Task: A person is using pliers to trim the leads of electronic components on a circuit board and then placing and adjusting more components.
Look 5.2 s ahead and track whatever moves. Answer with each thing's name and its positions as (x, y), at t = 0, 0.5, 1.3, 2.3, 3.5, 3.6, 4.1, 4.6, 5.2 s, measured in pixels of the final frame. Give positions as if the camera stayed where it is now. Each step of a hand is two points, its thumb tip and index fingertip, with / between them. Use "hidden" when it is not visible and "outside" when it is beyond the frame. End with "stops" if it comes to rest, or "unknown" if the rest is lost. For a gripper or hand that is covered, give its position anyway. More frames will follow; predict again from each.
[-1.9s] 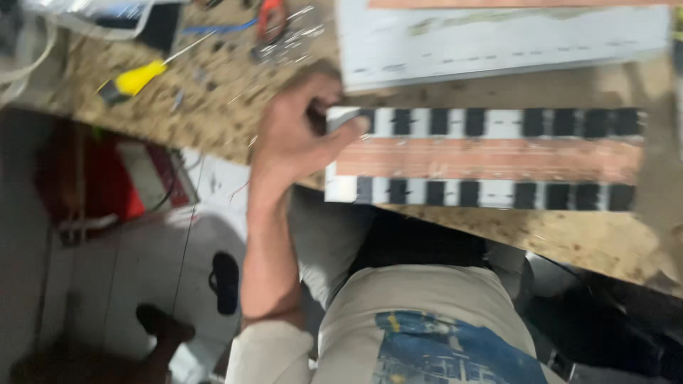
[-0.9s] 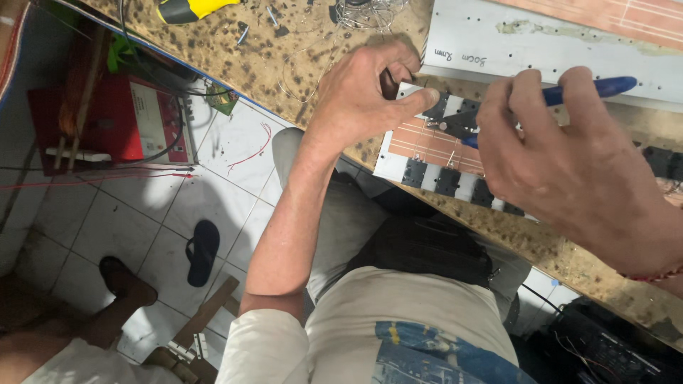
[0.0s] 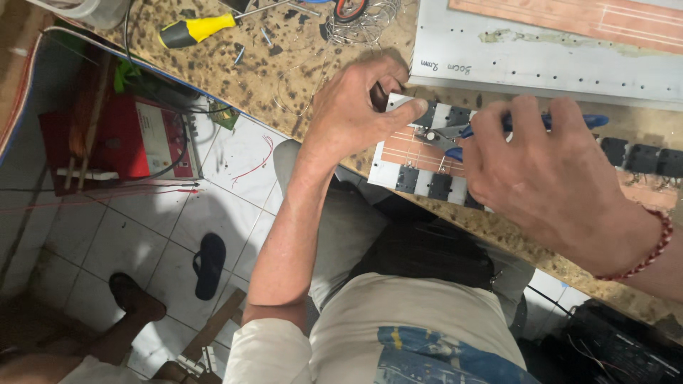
blue-handled cutting pliers: (493, 135) (494, 126) (494, 132) (496, 123) (500, 139) (501, 139) (500, 135) (498, 133) (513, 183)
left hand: (423, 104)/(405, 92) (423, 105)/(406, 93) (421, 105)/(404, 94) (424, 105)/(408, 91) (421, 105)/(401, 98) (422, 104)/(402, 96) (422, 106)/(406, 96) (425, 105)/(405, 96) (410, 124)/(403, 66)
right hand: (501, 126)/(513, 158) (487, 130)/(505, 119) (498, 127)/(512, 135) (512, 112)/(524, 156) (502, 127)/(518, 145) (505, 126)/(523, 156) (514, 122)/(529, 158) (518, 122)/(523, 157) (495, 199)/(529, 192)

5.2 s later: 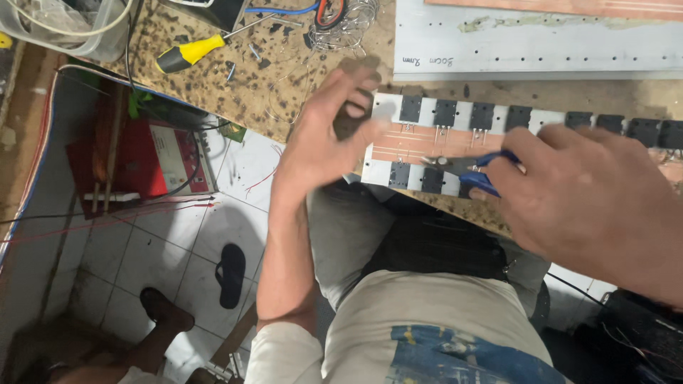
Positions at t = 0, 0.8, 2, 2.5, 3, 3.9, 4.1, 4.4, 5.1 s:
blue-handled cutting pliers: (502, 171) (478, 165) (481, 172) (456, 172) (459, 164) (451, 164) (454, 168) (456, 183) (512, 176)
left hand: (388, 123)/(380, 67) (401, 176)/(378, 88) (400, 174)/(378, 88) (398, 175)/(373, 89) (399, 174)/(371, 92) (397, 178)/(370, 93) (398, 176)/(371, 93) (397, 176)/(371, 90) (409, 179)/(378, 95)
right hand: (485, 188)/(519, 178) (455, 184)/(508, 184) (493, 172)/(513, 185) (471, 191)/(510, 212) (452, 188)/(446, 168) (445, 188)/(497, 191) (446, 190)/(487, 182) (475, 181)/(482, 187) (497, 188)/(541, 180)

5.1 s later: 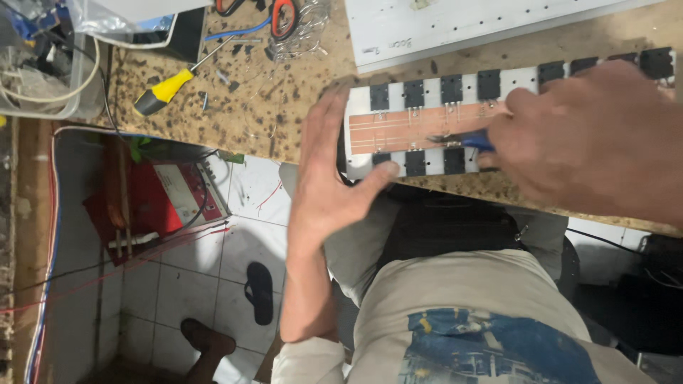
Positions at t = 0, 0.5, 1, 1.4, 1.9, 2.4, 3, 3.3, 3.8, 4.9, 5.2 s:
blue-handled cutting pliers: (499, 140) (489, 139) (490, 143) (490, 138) (493, 141) (509, 132) (537, 146) (532, 147) (536, 148) (517, 157) (515, 158)
circuit board with black transistors on metal plate: (508, 118) (516, 115) (513, 113) (514, 113) (511, 112) (515, 115) (521, 114) (522, 113) (523, 113) (519, 115) (517, 115)
left hand: (394, 165)/(345, 89) (422, 164)/(346, 89) (421, 162)/(346, 88) (420, 162)/(346, 88) (420, 162)/(348, 87) (423, 162)/(348, 90) (460, 157)/(365, 92) (462, 159)/(365, 91) (461, 158)/(363, 98) stops
right hand: (486, 155)/(531, 137) (481, 159)/(536, 151) (497, 134)/(516, 132) (488, 130)/(529, 146) (478, 157)/(530, 148) (497, 160)/(537, 116) (531, 153)/(579, 146) (536, 149)/(564, 131) (565, 123)/(589, 162) (569, 163)/(567, 191) (560, 145)/(567, 177)

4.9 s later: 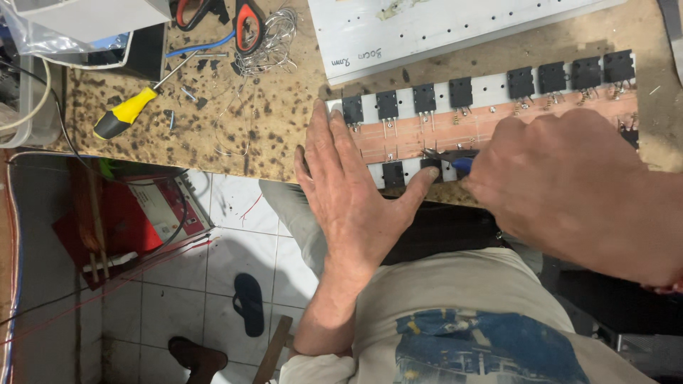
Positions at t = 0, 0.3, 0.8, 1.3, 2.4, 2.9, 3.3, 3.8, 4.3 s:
blue-handled cutting pliers: (489, 163) (487, 165) (503, 155) (525, 145) (519, 106) stops
left hand: (434, 165)/(335, 116) (434, 168)/(335, 116) (437, 169)/(335, 114) (432, 169)/(336, 112) (425, 97)/(437, 81) (426, 98)/(430, 84) (430, 100)/(428, 84) (432, 99)/(431, 91) (429, 98)/(434, 90)
right hand: (538, 169)/(538, 196) (529, 152)/(537, 182) (529, 142)/(539, 171) (549, 150)/(572, 147) (505, 99)/(545, 111) (501, 103)/(545, 112) (517, 97)/(543, 121) (523, 83)/(553, 129) (509, 86)/(546, 123)

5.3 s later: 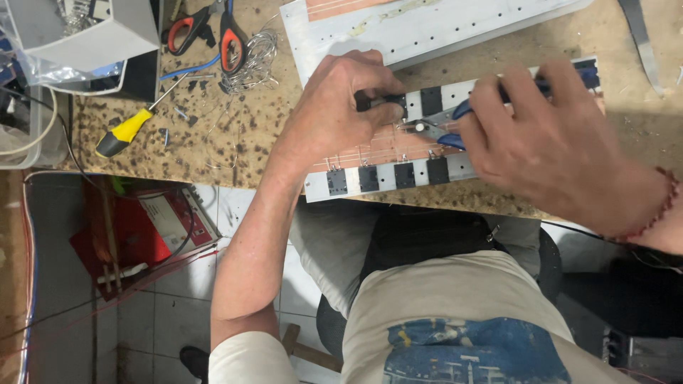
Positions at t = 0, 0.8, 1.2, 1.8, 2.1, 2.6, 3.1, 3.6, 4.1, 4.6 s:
blue-handled cutting pliers: (482, 117) (477, 136) (462, 118) (449, 119) (449, 115) (466, 105) (470, 104) (465, 107) (469, 114) (493, 100)
circuit board with black transistors on metal plate: (450, 132) (440, 135) (441, 133) (438, 134) (435, 135) (440, 134) stops
left hand: (395, 111)/(403, 104) (393, 98)/(401, 100) (394, 97)/(399, 100) (384, 100)/(395, 101) (386, 100)/(394, 102) (392, 100)/(397, 98) stops
right hand: (471, 101)/(515, 136) (467, 129)/(494, 159) (460, 112)/(483, 116) (436, 123)/(460, 99) (439, 122)/(459, 96) (484, 86)/(500, 121) (488, 70)/(511, 121) (448, 97)/(488, 112) (485, 85)/(499, 136) (506, 86)/(531, 128)

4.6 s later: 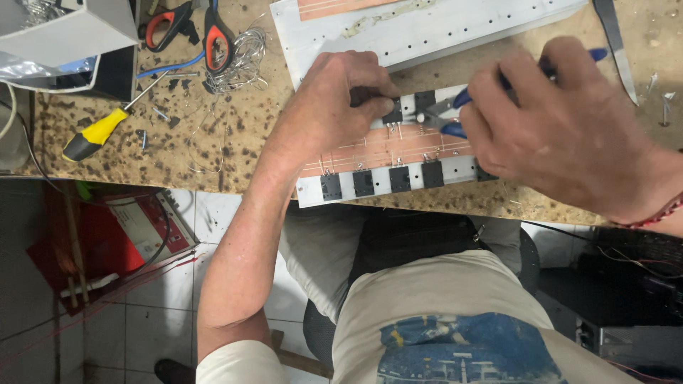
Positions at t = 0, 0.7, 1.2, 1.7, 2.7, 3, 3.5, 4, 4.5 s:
blue-handled cutting pliers: (489, 105) (480, 113) (481, 113) (479, 108) (443, 102) (436, 111) (435, 114) (436, 111) (438, 109)
left hand: (389, 104)/(395, 104) (390, 101)/(391, 99) (388, 102)/(388, 102) (390, 102)/(391, 102) (351, 104)/(363, 94) (346, 107)/(357, 105) (348, 106)/(359, 102) stops
right hand: (502, 91)/(526, 133) (475, 100)/(507, 133) (474, 94)/(505, 125) (501, 83)/(514, 132) (441, 83)/(477, 109) (428, 99)/(463, 113) (431, 103)/(455, 113) (438, 83)/(464, 124) (444, 78)/(458, 112)

